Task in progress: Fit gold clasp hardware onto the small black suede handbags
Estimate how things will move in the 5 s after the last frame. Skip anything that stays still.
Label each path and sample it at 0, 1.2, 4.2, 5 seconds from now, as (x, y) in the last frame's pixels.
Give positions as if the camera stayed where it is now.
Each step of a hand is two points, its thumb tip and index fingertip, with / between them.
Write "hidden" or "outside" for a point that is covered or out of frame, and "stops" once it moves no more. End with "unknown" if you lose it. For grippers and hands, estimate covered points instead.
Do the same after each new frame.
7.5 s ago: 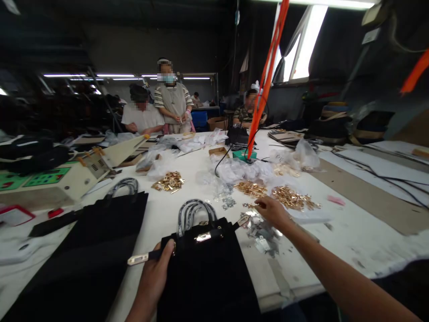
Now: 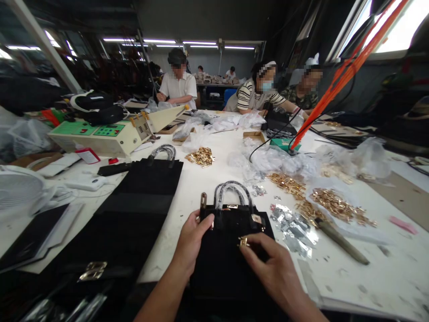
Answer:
black suede handbag panel with beige lining: (229, 264) (228, 263) hidden (157, 212)
gold clasp piece: (243, 241) (239, 228) (226, 178) hidden
left hand: (214, 217)/(212, 213) (213, 231)/(224, 232) unknown
right hand: (243, 249)/(242, 249) (243, 234)/(236, 231) (234, 289)/(230, 229) (213, 230)/(210, 228)

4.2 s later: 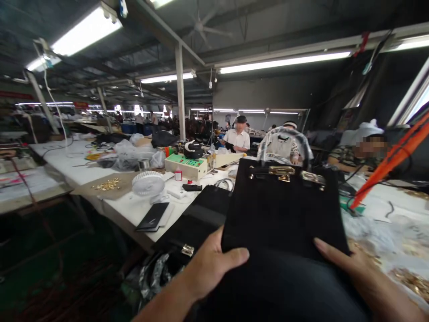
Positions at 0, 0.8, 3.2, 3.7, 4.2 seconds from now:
black suede handbag panel with beige lining: (285, 241) (236, 217) (225, 218) stops
black suede handbag panel with beige lining: hidden (286, 277) (287, 278) (292, 301) (292, 301)
gold clasp piece: hidden hidden outside (313, 251) (292, 255)
left hand: (251, 253)/(253, 225) (274, 234)/(272, 225) (283, 265)/(282, 261) (294, 264)/(292, 251) (288, 257)/(290, 257)
right hand: (319, 241)/(306, 228) (279, 244)/(274, 244) outside (316, 253)/(310, 252) (291, 261)/(285, 251)

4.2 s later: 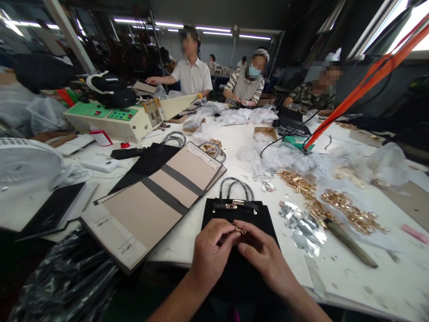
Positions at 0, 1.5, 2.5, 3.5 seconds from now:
black suede handbag panel with beige lining: (238, 250) (245, 247) stops
gold clasp piece: (239, 230) (248, 205) (242, 204) (240, 208)
left hand: (236, 232)/(237, 232) (222, 200)/(234, 202) stops
right hand: (237, 241)/(233, 224) (251, 206)/(246, 205) (246, 209)/(241, 210) (241, 212)/(241, 213)

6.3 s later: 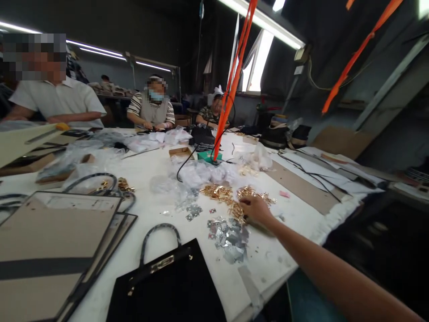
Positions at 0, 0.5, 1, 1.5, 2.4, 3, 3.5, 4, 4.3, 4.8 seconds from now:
black suede handbag panel with beige lining: (171, 295) (171, 295) (171, 295) outside outside outside outside outside outside outside
gold clasp piece: hidden hidden (266, 211) (217, 250) (158, 294) (162, 272) (164, 274) (165, 278) (166, 276) (165, 273)
right hand: (243, 204)/(238, 203) (265, 207)/(264, 204) (268, 211)/(268, 211) (219, 251)/(220, 249) (160, 287)/(151, 284) (168, 280)/(153, 268) (166, 273)/(166, 272) (163, 271)/(167, 275) (162, 270)/(168, 274) (164, 266)/(165, 273)

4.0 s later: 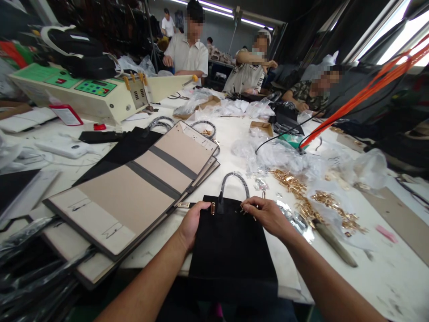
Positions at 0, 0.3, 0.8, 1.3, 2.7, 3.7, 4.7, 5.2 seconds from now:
black suede handbag panel with beige lining: (233, 248) (234, 242) (237, 233) (239, 233) (232, 239) (258, 307) hidden (156, 193)
stack of black suede handbag panels: (124, 150) (124, 150) (124, 150) (124, 150) (124, 150) (124, 150) (124, 150) (121, 163)
gold clasp piece: (243, 209) (244, 209) (243, 206) (240, 207) (235, 213) hidden hidden hidden
right hand: (244, 204)/(242, 209) (244, 203)/(243, 209) (244, 202)/(242, 207) (241, 214)/(237, 209) (236, 211)/(235, 214) (256, 286)/(255, 236) unknown

